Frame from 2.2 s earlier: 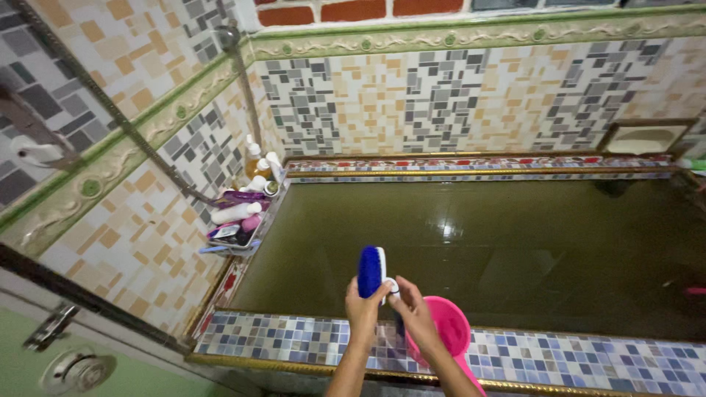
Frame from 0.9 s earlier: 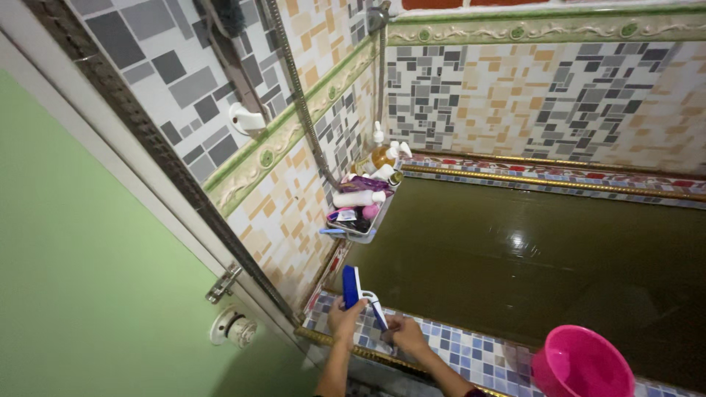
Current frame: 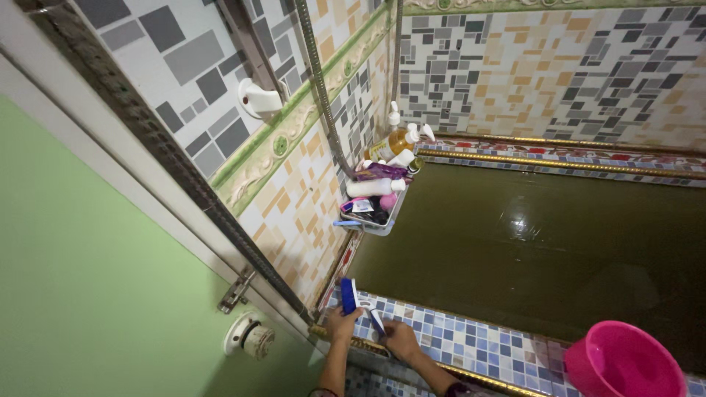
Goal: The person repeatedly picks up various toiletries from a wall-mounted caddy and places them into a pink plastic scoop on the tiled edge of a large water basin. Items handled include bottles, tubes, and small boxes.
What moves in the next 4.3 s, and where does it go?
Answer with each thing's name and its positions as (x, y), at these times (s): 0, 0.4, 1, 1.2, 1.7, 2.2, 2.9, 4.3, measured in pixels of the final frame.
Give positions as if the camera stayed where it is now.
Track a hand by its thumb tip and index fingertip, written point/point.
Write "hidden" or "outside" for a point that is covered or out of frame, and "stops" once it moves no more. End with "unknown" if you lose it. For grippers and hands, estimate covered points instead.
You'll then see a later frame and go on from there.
blue and white scrub brush: (357, 302) (358, 302) (368, 308) (362, 271) stops
round white lotion bottle: (374, 187) (374, 187) (374, 187) (374, 187) (374, 187) (374, 187) (381, 197) (450, 230)
left hand: (365, 305)/(355, 303) (365, 307)/(353, 308) (364, 301)/(342, 289) (370, 278)/(354, 265) (387, 222)/(380, 208) (389, 218)/(377, 202) (377, 223)/(361, 207) (452, 246)/(437, 228)
right hand: (379, 337)/(375, 323) (380, 338)/(380, 328) (404, 306)/(407, 296) (413, 279)/(413, 268) (411, 210)/(411, 204) (392, 201)/(395, 192) (403, 196)/(405, 190) (458, 228)/(459, 212)

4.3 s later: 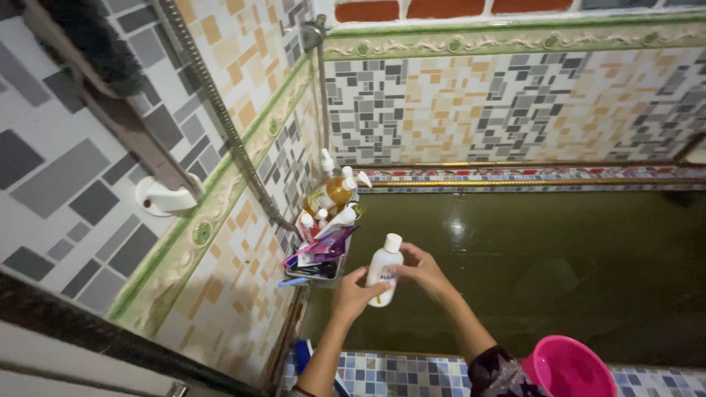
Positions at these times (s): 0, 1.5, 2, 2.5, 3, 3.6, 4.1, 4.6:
pink plastic scoop: (569, 373) (592, 386) (633, 395) outside (699, 396) stops
round white lotion bottle: (384, 272) (621, 385) (646, 388) (676, 396) outside outside stops
left hand: (389, 285)/(372, 267) (542, 378)/(537, 355) (579, 385)/(573, 365) outside/(631, 388) outside/(620, 385) (491, 293)/(494, 286) (369, 242)/(367, 234) (336, 210)/(324, 190)
right hand: (392, 267)/(390, 248) (609, 380)/(626, 371) (631, 386)/(657, 376) (672, 383)/(691, 384) (678, 392)/(705, 396) (571, 288)/(580, 280) (409, 240)/(412, 232) (359, 199)/(363, 197)

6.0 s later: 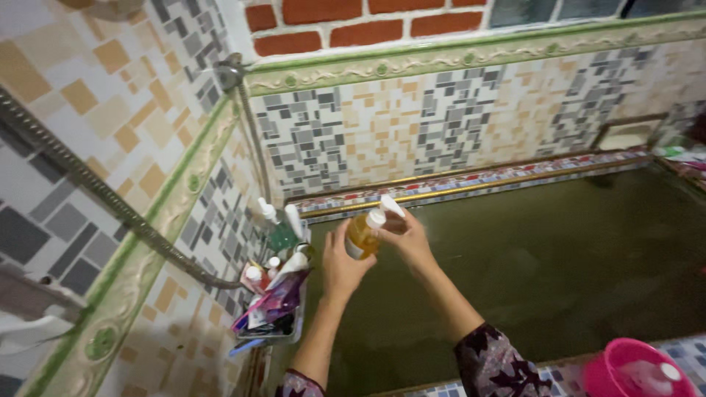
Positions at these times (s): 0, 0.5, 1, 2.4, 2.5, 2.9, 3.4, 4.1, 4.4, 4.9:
pink plastic scoop: (640, 373) (640, 373) (640, 373) (639, 377) (637, 377) (638, 378) (640, 377) (658, 372) (655, 364) (655, 364)
amber pump bottle: (363, 235) (442, 278) (527, 331) outside outside outside (705, 366) outside outside outside
left hand: (373, 257)/(349, 220) (447, 303)/(427, 262) (524, 354)/(516, 309) outside/(605, 383) outside/(602, 377) outside/(593, 379) outside/(594, 379) outside/(615, 373) (600, 385)/(601, 362) (510, 331)/(508, 321)
right hand: (374, 233)/(381, 209) (450, 272)/(453, 260) (540, 320)/(550, 309) outside outside outside (700, 361)/outside (696, 361)/outside outside (567, 319)/(569, 313)

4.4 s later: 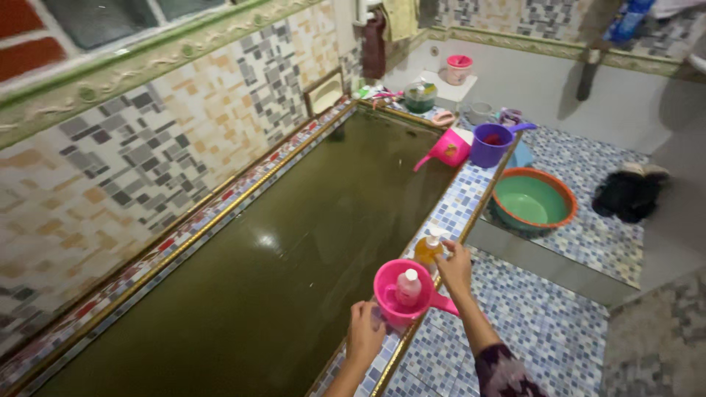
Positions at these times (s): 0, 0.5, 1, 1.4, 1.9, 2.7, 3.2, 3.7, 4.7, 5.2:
white tube with blue label: outside outside outside outside outside outside outside outside (244, 320) (333, 289)
patterned bottle with gold cap: outside outside outside outside outside outside outside outside (188, 385) (281, 333)
left hand: (383, 324)/(375, 306) (296, 348)/(290, 340) outside outside outside outside outside outside (184, 372)/(173, 371) (265, 323)/(257, 318)
right hand: (438, 256)/(446, 243) (337, 292)/(336, 285) (196, 370)/(195, 364) outside outside outside outside/(85, 389) outside/(100, 377) (278, 307)/(281, 300) (361, 285)/(367, 276)

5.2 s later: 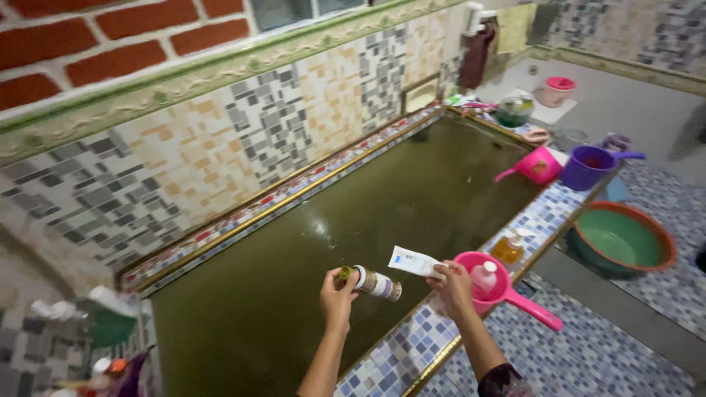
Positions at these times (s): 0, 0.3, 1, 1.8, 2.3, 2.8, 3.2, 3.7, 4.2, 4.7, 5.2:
white tube with blue label: (416, 262) (469, 264) (503, 285) (489, 288) stops
patterned bottle with gold cap: (372, 283) (412, 272) (453, 259) (472, 278) stops
left hand: (355, 275)/(347, 270) (394, 267)/(387, 260) (443, 260)/(434, 250) (472, 288)/(468, 271) (474, 296)/(466, 272) (451, 290)/(447, 275) (386, 278)/(381, 268) (255, 303)/(247, 296) (127, 330)/(100, 328) (88, 329)/(47, 330) (79, 322)/(40, 318)
right hand: (439, 267)/(445, 262) (488, 267)/(498, 263) (496, 292)/(501, 277) (485, 299)/(487, 283) (503, 306)/(512, 292) (509, 283)/(510, 274) (417, 267)/(414, 258) (286, 287)/(280, 282) (186, 313)/(177, 304) (120, 313)/(118, 286) (105, 313)/(100, 294)

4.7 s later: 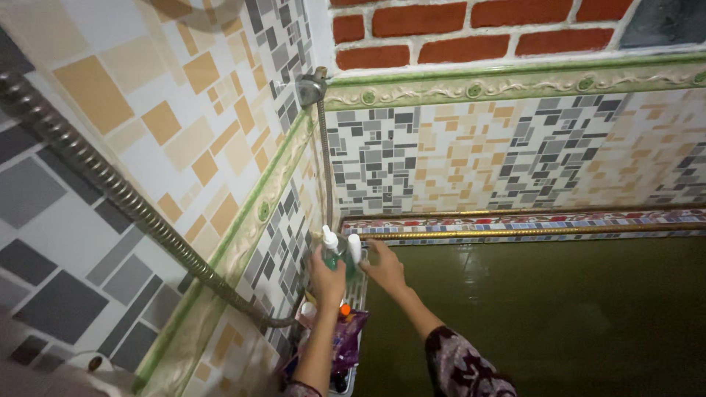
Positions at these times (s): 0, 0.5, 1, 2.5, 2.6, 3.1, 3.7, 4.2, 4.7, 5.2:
flat white shampoo bottle: (354, 249) (354, 251) (367, 260) outside outside outside outside outside outside outside
left hand: (340, 261)/(320, 246) (338, 253)/(320, 235) (357, 280)/(341, 258) outside outside outside outside outside outside outside
right hand: (361, 263)/(369, 241) (352, 255)/(356, 240) (363, 262)/(372, 246) outside outside outside outside outside outside outside

